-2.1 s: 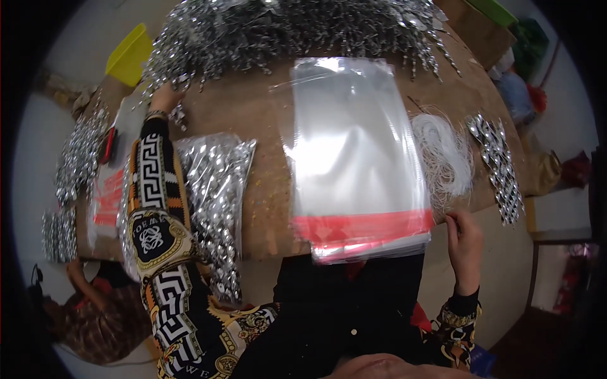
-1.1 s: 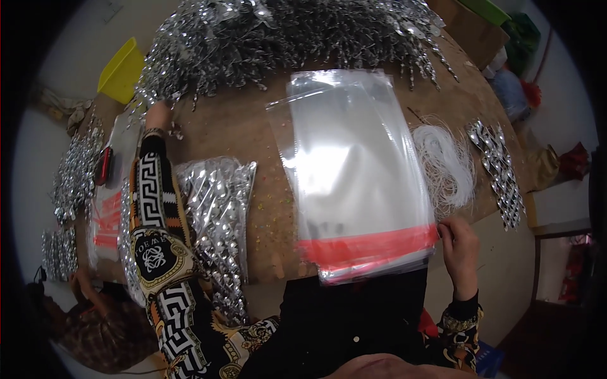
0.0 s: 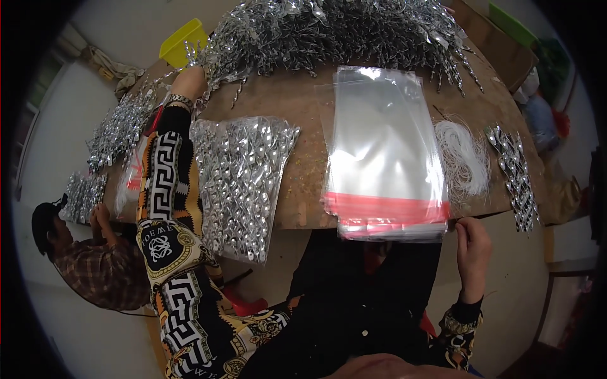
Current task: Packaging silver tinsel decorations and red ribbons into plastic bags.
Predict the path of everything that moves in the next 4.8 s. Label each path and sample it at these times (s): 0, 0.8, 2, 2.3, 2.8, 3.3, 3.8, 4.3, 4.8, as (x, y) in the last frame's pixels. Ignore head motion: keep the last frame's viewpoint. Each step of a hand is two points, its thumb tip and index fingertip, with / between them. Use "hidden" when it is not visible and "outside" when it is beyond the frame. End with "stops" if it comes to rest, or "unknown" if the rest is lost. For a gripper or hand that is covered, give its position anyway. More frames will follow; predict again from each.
bunch of twisted silver ornaments: (194, 59) (204, 81) (296, 102) (283, 108) (285, 106) (313, 125) (316, 137) (323, 138) (323, 138)
single twisted silver ornament: hidden hidden hidden (309, 123) (441, 145) (450, 198) (430, 211) (487, 267) (432, 238)
left hand: (199, 82)/(196, 82) (194, 105)/(193, 99) (312, 166)/(317, 155) (295, 171)/(297, 161) (301, 152)/(298, 146) (317, 155)/(315, 151) (322, 187)/(319, 176) (395, 256)/(411, 234) (427, 254)/(435, 235)
right hand: (462, 225)/(464, 223) (462, 246)/(463, 243) (308, 137)/(309, 120) (324, 119)/(319, 111) (449, 133)/(445, 124) (453, 201)/(453, 189) (431, 223)/(431, 210) (479, 262)/(476, 251) (424, 257)/(428, 246)

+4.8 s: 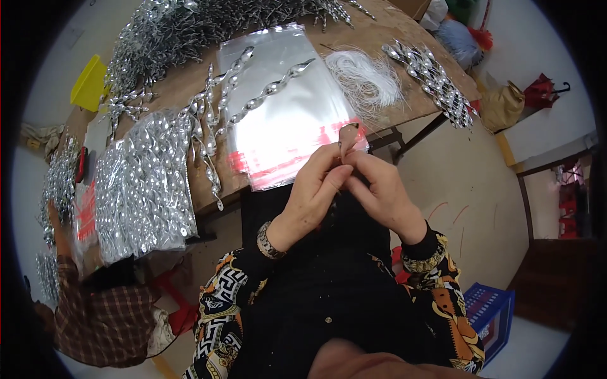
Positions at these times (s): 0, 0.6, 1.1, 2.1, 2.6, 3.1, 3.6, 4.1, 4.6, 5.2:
single twisted silver ornament: (347, 153) (313, 149) (304, 143) (309, 143) (335, 139) (329, 139) (323, 148) (320, 154) (333, 161) (336, 163)
thin white string: hidden hidden hidden (375, 94) (363, 108) (369, 116) (351, 154) (368, 146) (365, 147) (359, 149)
left hand: (348, 172)/(350, 151) (323, 151)/(328, 147) (317, 141)/(323, 140) (324, 139)/(328, 140) (353, 127)/(354, 121) (350, 137)/(349, 141) (342, 151)/(341, 155) (314, 134)/(339, 142) (334, 150)/(349, 150) (340, 155)/(351, 151)
right hand: (348, 177)/(346, 164) (382, 98)/(383, 96) (371, 91)/(374, 89) (386, 77)/(382, 79) (372, 98)/(363, 99) (381, 114)/(374, 108) (361, 153)/(358, 147) (374, 149)/(374, 149) (370, 152)/(372, 153) (367, 152)/(369, 153)

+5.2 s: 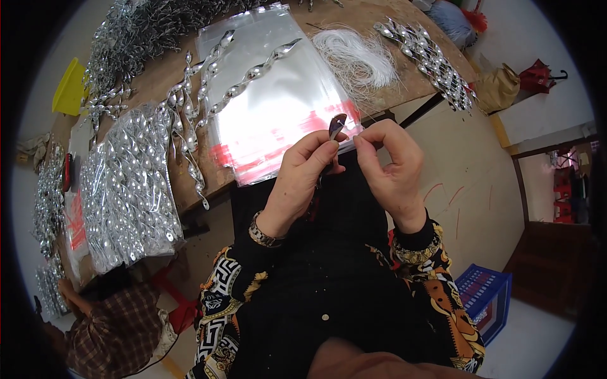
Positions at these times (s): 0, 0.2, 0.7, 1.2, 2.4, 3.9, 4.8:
single twisted silver ornament: (328, 152) (331, 152) (345, 150) (349, 155) (314, 164) (306, 174) (309, 173)
thin white string: (355, 136) (355, 136) (358, 136) (362, 143) (327, 155) (333, 178) (339, 176)
left hand: (333, 143)/(344, 138) (333, 145)/(346, 138) (345, 155)/(352, 143) (351, 164)/(354, 147) (291, 128)/(298, 125) (305, 108)/(312, 88) (327, 124)/(334, 122)
right hand: (363, 140)/(365, 141) (364, 139)/(365, 140) (367, 136)/(367, 136) (373, 141)/(372, 138) (359, 156)/(355, 138) (340, 128)/(335, 118) (349, 119)/(342, 101)

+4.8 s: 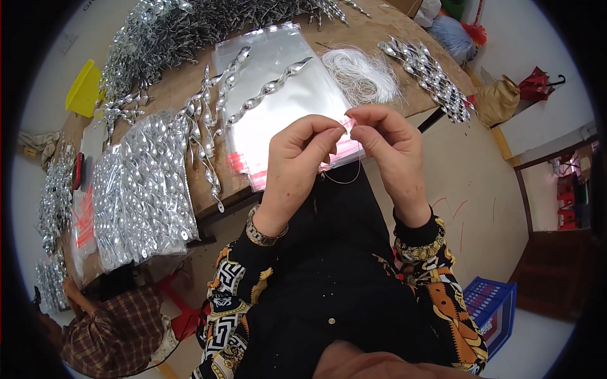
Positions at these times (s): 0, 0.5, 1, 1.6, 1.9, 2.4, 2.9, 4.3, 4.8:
thin white string: (347, 180) (343, 182) (343, 181) (341, 180) (340, 181) (339, 182) (337, 166) (374, 132) (372, 128)
left hand: (337, 134)/(343, 132) (333, 128)/(341, 126) (327, 127)/(336, 125) (329, 128)/(337, 127) (332, 131)/(339, 127) (335, 135)/(342, 131) (334, 134)/(341, 130) (355, 135)/(367, 136) (351, 131)/(357, 131)
right hand: (356, 129)/(350, 114) (346, 142)/(343, 112) (346, 144)/(352, 104) (345, 145)/(349, 105) (345, 147)/(347, 108) (345, 148)/(349, 108) (360, 138)/(360, 99) (390, 109)/(393, 114) (405, 105)/(400, 111)

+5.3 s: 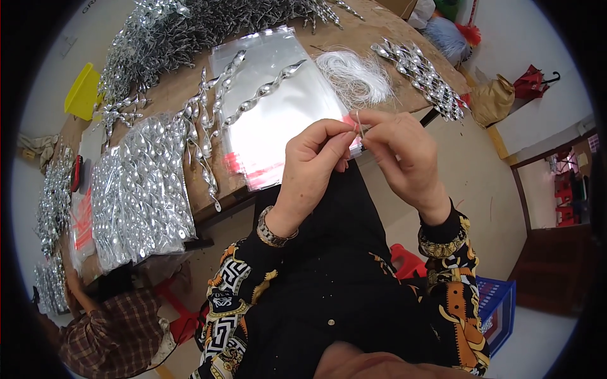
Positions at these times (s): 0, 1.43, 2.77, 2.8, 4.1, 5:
right hand: (371, 141)/(373, 138) (371, 138)/(370, 135) (366, 138)/(363, 132) stops

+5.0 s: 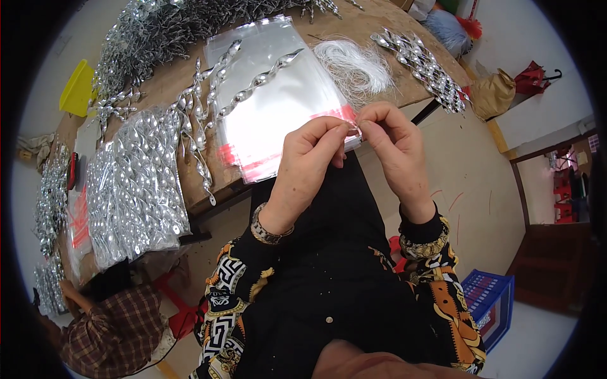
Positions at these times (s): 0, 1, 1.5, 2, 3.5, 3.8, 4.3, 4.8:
single twisted silver ornament: hidden hidden hidden hidden hidden hidden (316, 161) (396, 127)
thin white string: (357, 129) (385, 113) (380, 127) (377, 129) (351, 131) (343, 147) hidden hidden
left hand: (343, 130)/(354, 131) (329, 140)/(336, 146) (342, 156)/(344, 163) (351, 157)/(354, 165) (333, 138)/(340, 145) (332, 140)/(341, 149) (275, 75)/(294, 78) (284, 83)/(285, 60)
right hand: (365, 124)/(362, 123) (447, 82)/(443, 76) (422, 85)/(418, 69) (409, 84)/(406, 72) (371, 117)/(371, 113) (385, 108)/(384, 107) (328, 177)/(321, 169) (402, 127)/(399, 128)

